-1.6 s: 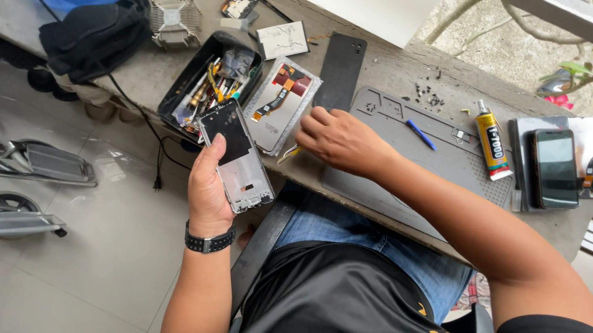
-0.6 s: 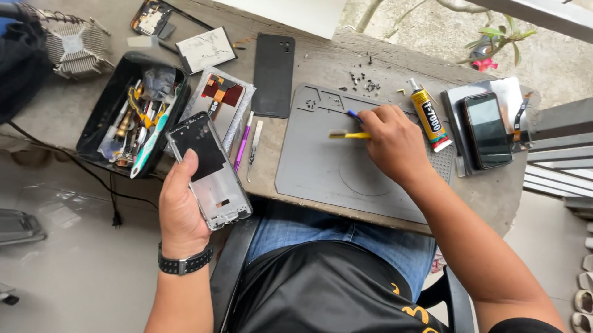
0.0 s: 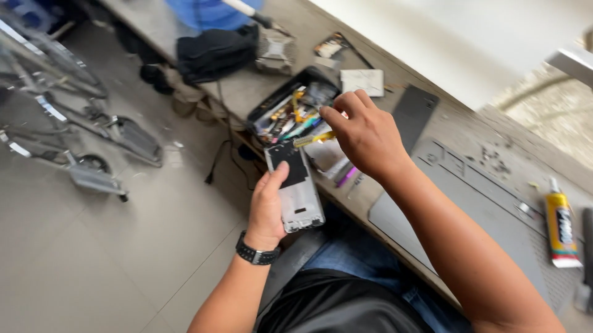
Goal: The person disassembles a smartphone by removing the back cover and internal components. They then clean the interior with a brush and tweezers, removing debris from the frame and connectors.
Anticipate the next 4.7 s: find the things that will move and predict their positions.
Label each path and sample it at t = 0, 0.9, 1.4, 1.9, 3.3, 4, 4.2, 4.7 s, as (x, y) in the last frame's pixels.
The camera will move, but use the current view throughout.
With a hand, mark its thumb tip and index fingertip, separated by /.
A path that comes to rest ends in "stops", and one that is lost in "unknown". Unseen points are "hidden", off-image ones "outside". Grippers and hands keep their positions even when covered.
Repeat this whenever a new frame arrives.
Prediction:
phone mid-frame, black and silver: (295, 187) (373, 219) (370, 222) (374, 223) (388, 213) (404, 220) (410, 224) (417, 229)
yellow brush: (322, 137) (450, 266) (499, 209) (475, 227) (460, 287) (451, 302) outside (463, 309)
blue plastic pry tool: (409, 163) (301, 124) stops
left hand: (288, 164)/(296, 164) (378, 200)/(385, 197) (378, 205)/(380, 197) (382, 206)/(387, 199) (397, 197)/(403, 191) (416, 204)/(421, 199) (423, 208)/(428, 205) (433, 215)/(436, 211)
right hand: (338, 117)/(330, 118) (452, 271)/(454, 267) (511, 220)/(503, 218) (487, 236)/(484, 235) (460, 310)/(453, 304) (454, 325)/(449, 318) outside outside/(462, 324)

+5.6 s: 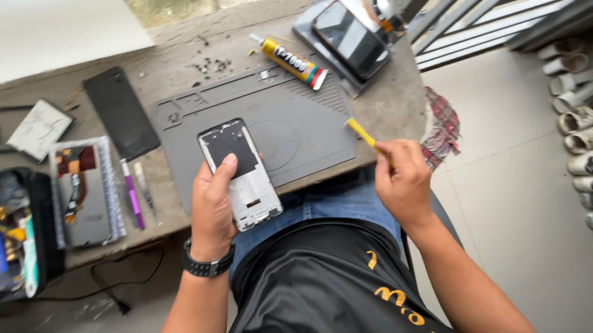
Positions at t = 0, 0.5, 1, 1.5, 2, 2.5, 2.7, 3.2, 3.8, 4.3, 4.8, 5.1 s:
phone mid-frame, black and silver: (240, 174) (255, 165) (250, 169) (224, 179) (216, 190) (216, 192) (216, 193) (200, 199) (211, 191) (235, 177) (254, 164) (266, 171)
yellow brush: (371, 142) (329, 170) (412, 136) (324, 145) (293, 161) (292, 146) (295, 141) (289, 124) (308, 127) (372, 119) (378, 133) (358, 143)
left hand: (234, 154)/(239, 146) (252, 149)/(256, 135) (246, 149)/(250, 142) (215, 157)/(220, 150) (203, 170)/(205, 162) (203, 173)/(207, 166) (204, 173)/(207, 167) (184, 181)/(185, 172) (197, 172)/(198, 163) (222, 156)/(226, 151) (241, 140)/(248, 139) (261, 161)/(264, 146)
right hand: (383, 156)/(377, 148) (343, 176)/(340, 175) (422, 147)/(420, 151) (342, 149)/(332, 147) (311, 163)/(304, 168) (313, 147)/(305, 147) (317, 142)/(312, 141) (307, 135)/(307, 143) (320, 143)/(320, 146) (383, 133)/(386, 132) (395, 148)/(395, 148) (374, 156)/(377, 152)

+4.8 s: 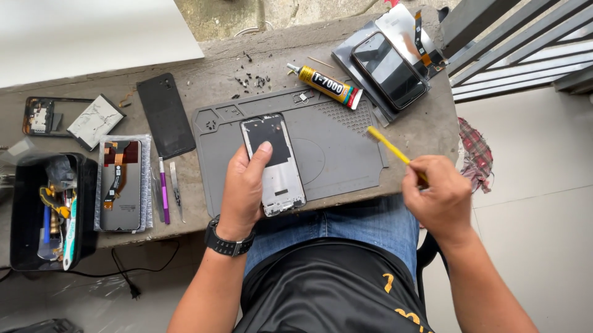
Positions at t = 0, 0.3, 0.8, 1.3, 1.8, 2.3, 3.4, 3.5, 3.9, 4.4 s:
phone mid-frame, black and silver: (273, 165) (283, 173) (286, 123) (281, 62) (303, 50) (298, 53) (287, 56) (288, 56) (284, 55) (287, 69)
yellow brush: (397, 152) (376, 159) (372, 131) (334, 95) (348, 53) (357, 24) (327, 58) (347, 17) (347, 9) (289, 98)
left hand: (265, 141)/(271, 140) (280, 163)/(285, 149) (248, 100)/(295, 93) (252, 38)/(295, 40) (281, 19)/(322, 32) (276, 20)/(320, 32) (269, 32)/(303, 33) (270, 31)/(303, 35) (264, 36)/(293, 34) (269, 39)/(298, 40)
right hand: (412, 168)/(412, 169) (390, 173)/(393, 169) (378, 139)/(369, 135) (338, 93)/(326, 80) (349, 56)/(347, 48) (359, 28)/(354, 19) (324, 62)/(322, 50) (351, 26)/(344, 14) (351, 17)/(344, 4) (296, 95)/(286, 92)

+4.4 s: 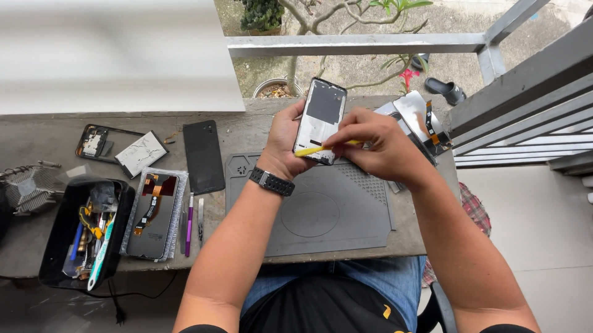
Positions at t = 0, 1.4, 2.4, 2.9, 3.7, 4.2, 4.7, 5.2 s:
phone mid-frame, black and silver: (321, 120) (317, 126) (306, 130) (304, 133) (310, 135) (316, 142) stops
yellow brush: (326, 148) (347, 120) (355, 100) (365, 98) (352, 116) (344, 98) (347, 97) (355, 108)
left hand: (309, 95)/(334, 100) (306, 105)/(329, 115) (294, 112)/(319, 118) (290, 113)/(318, 120) (299, 114)/(325, 121) (306, 120)/(327, 130) (307, 123)/(327, 132) (302, 121)/(326, 129)
right hand: (332, 146)/(326, 143) (349, 119)/(344, 113) (356, 102)/(354, 99) (369, 100)/(367, 97) (357, 116)/(352, 114) (351, 98)/(348, 100) (352, 97)/(349, 100) (361, 108)/(359, 111)

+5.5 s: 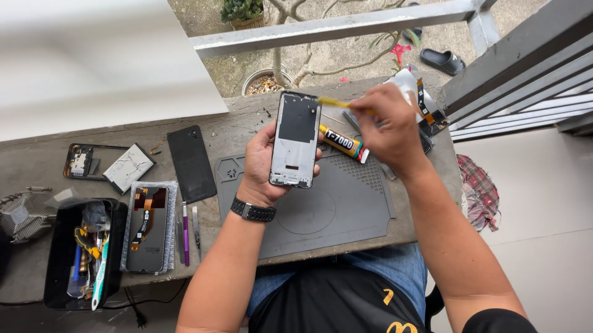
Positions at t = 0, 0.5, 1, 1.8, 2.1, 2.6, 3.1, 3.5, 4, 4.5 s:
phone mid-frame, black and silver: (296, 140) (288, 137) (285, 133) (284, 126) (278, 121) (264, 119) (266, 171) (282, 192) (290, 208) (295, 209)
yellow brush: (347, 105) (362, 101) (337, 123) (341, 130) (337, 151) (317, 191) (407, 184) (401, 173) (439, 168) (439, 168)
left hand: (283, 118)/(309, 124) (273, 118)/(303, 121) (270, 114)/(301, 115) (263, 106)/(293, 104) (254, 107)/(285, 99) (240, 110)/(270, 95) (241, 160)/(275, 145) (289, 214)/(259, 164) (290, 242)/(252, 201) (272, 233)/(253, 217)
right hand: (355, 105)/(351, 107) (368, 100)/(365, 101) (341, 123)/(337, 122) (346, 131)/(340, 130) (339, 153)/(335, 149) (317, 188)/(312, 190) (411, 182)/(407, 182) (388, 178)/(400, 193) (304, 176)/(300, 171) (223, 203)/(219, 209)

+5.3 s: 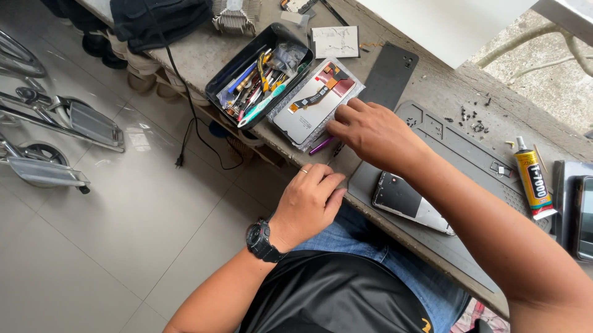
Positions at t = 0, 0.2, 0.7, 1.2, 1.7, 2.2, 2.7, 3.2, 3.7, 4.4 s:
phone mid-frame, black and silver: (414, 203) (414, 203) (414, 203) (414, 203) (414, 203) (427, 200) (456, 206) (530, 230) (530, 230) (464, 201)
metal tweezers: hidden hidden (366, 129) (534, 204) outside (547, 269) (550, 271) outside outside (565, 267)
left hand: (342, 189)/(342, 178) (342, 190)/(342, 179) (345, 179)/(345, 167) (445, 198)/(451, 189) (474, 205)/(448, 207) (445, 230)/(472, 198) (469, 227)/(485, 208) (529, 256)/(520, 253) (542, 201)/(505, 202) (461, 219)/(484, 193)
right hand: (342, 128)/(341, 132) (343, 128)/(342, 132) (368, 133)/(362, 140) (478, 204)/(484, 193) (546, 254)/(553, 253) (481, 245)/(485, 240) (483, 247)/(490, 240) (495, 266)/(510, 254) (517, 260)/(534, 247) (491, 239)/(499, 236)

